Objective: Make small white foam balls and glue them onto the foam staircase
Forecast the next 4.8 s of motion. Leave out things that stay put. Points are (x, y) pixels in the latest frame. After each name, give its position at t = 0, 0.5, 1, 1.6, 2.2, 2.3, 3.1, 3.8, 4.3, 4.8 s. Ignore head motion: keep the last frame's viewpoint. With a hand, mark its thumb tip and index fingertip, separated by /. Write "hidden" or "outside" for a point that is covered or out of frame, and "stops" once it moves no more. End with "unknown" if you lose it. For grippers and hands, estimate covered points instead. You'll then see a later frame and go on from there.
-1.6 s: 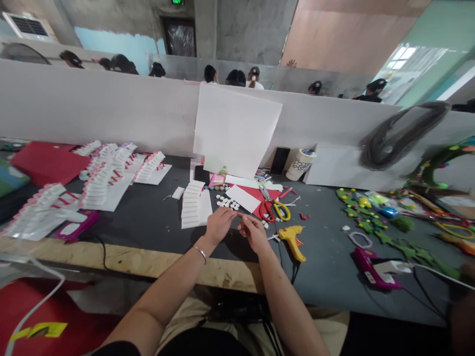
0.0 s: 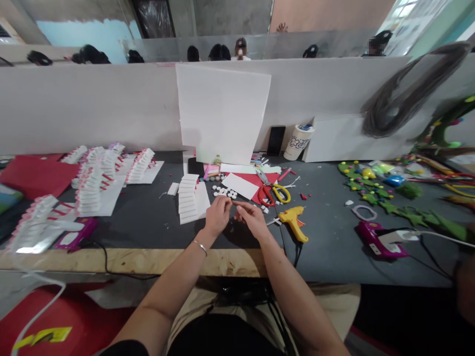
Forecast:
white foam strip: (240, 186) (240, 186) (240, 186) (240, 186) (245, 181) (252, 181) (327, 253) (251, 263) (172, 274) (248, 212)
yellow hot glue gun: (293, 220) (293, 220) (293, 220) (293, 217) (293, 215) (304, 213) (364, 156) (343, 253) (286, 217) (355, 206)
left hand: (229, 203)/(230, 205) (230, 203)/(231, 204) (231, 204)/(232, 204) (244, 190)/(240, 195) (249, 191)/(249, 194) (247, 181)/(248, 182) (315, 270)/(314, 270) (247, 287)/(251, 293) (173, 273)/(172, 276) (250, 215)/(246, 216)
right hand: (236, 207)/(231, 204) (238, 206)/(232, 203) (236, 207)/(231, 203) (278, 188)/(278, 205) (294, 227)/(299, 210) (301, 223)/(304, 206) (357, 174)/(396, 144) (330, 268)/(367, 271) (276, 232)/(317, 220) (347, 212)/(381, 201)

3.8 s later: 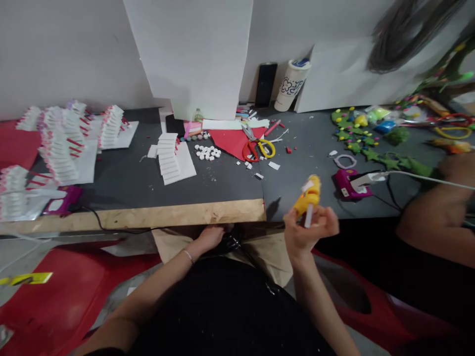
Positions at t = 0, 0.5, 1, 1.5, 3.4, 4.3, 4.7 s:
white foam strip: (224, 207) (136, 226) (214, 160) (199, 180) hidden (207, 158) (210, 151)
yellow hot glue gun: (307, 196) (254, 166) (330, 154) (302, 155) (296, 157) stops
left hand: (229, 232)/(233, 236) (138, 222)/(138, 225) (217, 167)/(214, 169) (204, 181)/(205, 182) (193, 242)/(198, 237) (212, 142)/(211, 143) (204, 142)/(200, 147)
right hand: (294, 209)/(323, 207) (242, 181)/(279, 164) (321, 160)/(354, 146) (293, 163)/(307, 152) (268, 186)/(262, 177) (230, 173)/(230, 162) (219, 153)/(220, 157)

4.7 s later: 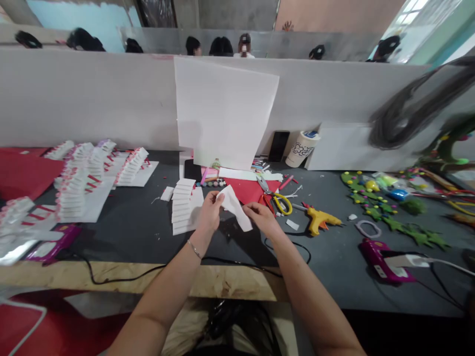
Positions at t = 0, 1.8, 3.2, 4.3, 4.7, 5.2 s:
white foam strip: (235, 207) (245, 208) (237, 230) (249, 226) (253, 221) (256, 225)
left hand: (227, 194)/(222, 198) (240, 231)/(231, 208) (217, 234)/(218, 234) (250, 227)/(248, 215) (262, 214)/(258, 217) (264, 218)/(259, 224)
right hand: (241, 207)/(240, 209) (261, 204)/(262, 207) (256, 228)/(260, 234) (260, 223)/(259, 226) (261, 209)/(259, 211) (265, 208)/(263, 212)

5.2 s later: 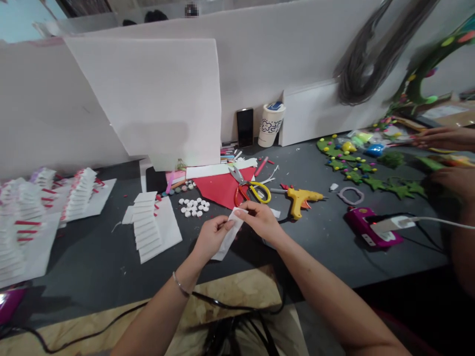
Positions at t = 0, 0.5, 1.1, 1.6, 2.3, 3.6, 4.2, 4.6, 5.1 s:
white foam strip: (229, 233) (247, 215) (240, 208) (243, 203) (242, 210) (255, 206) (206, 189) (197, 195) (202, 209)
left hand: (236, 223)/(235, 229) (238, 242)/(234, 247) (246, 208)/(243, 209) (247, 196)/(242, 197) (251, 200)/(245, 200) (256, 216)/(253, 215) (217, 197)/(217, 200) (206, 201)/(204, 205) (212, 213)/(207, 217)
right hand: (234, 212)/(235, 216) (258, 190)/(258, 195) (246, 199)/(244, 199) (242, 203)/(250, 208) (249, 200)/(248, 203) (270, 186)/(268, 194) (254, 212)/(250, 201) unknown

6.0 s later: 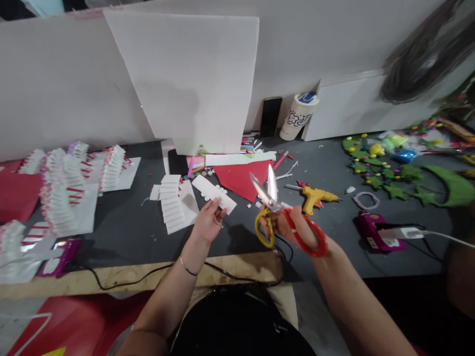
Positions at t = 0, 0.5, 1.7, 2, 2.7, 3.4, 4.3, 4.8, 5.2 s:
white foam strip: (214, 194) (217, 191) (233, 200) (235, 202) (245, 210) (245, 209) (252, 219) stops
red and yellow handled scissors: (281, 216) (278, 248) (281, 268) (281, 268) (282, 269) (285, 271) (296, 274) (287, 270) (286, 271)
left hand: (220, 199)/(217, 199) (222, 196)/(218, 198) (240, 208)/(236, 212) (243, 210)/(239, 214) (254, 221)/(252, 221) (255, 221)/(254, 222) (264, 234)/(262, 237) stops
right hand: (292, 204)/(263, 215) (282, 240)/(254, 242) (282, 248)/(254, 251) (283, 252)/(255, 256) (270, 249)/(263, 254) (270, 261)/(261, 232) (291, 255)/(262, 228) (270, 249)/(264, 228) (270, 251)/(267, 227)

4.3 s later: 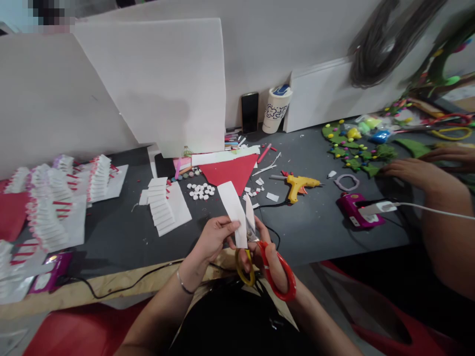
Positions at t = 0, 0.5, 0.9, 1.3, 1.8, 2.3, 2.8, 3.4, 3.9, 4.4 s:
white foam strip: (234, 212) (234, 211) (235, 212) (239, 218) (239, 219) (237, 223) (239, 224) (216, 215) (206, 216) (221, 229)
red and yellow handled scissors: (258, 252) (257, 252) (256, 253) (258, 251) (258, 252) (258, 253) (260, 251) (276, 203) (259, 184) (247, 166)
left hand: (244, 224)/(245, 229) (244, 223)/(243, 230) (245, 225)/(245, 232) (246, 233)/(244, 240) (246, 233)/(244, 240) (243, 237)/(242, 241) (243, 237)/(242, 243) (221, 224)/(220, 224) (210, 225)/(208, 217) (218, 237)/(221, 216)
right hand: (268, 241)/(247, 220) (252, 238)/(249, 220) (251, 239)/(252, 219) (269, 242)/(254, 216) (250, 240)/(254, 218) (259, 244)/(257, 215) (254, 237)/(255, 216) (269, 204)/(274, 191) (256, 185)/(259, 174) (248, 169)/(251, 161)

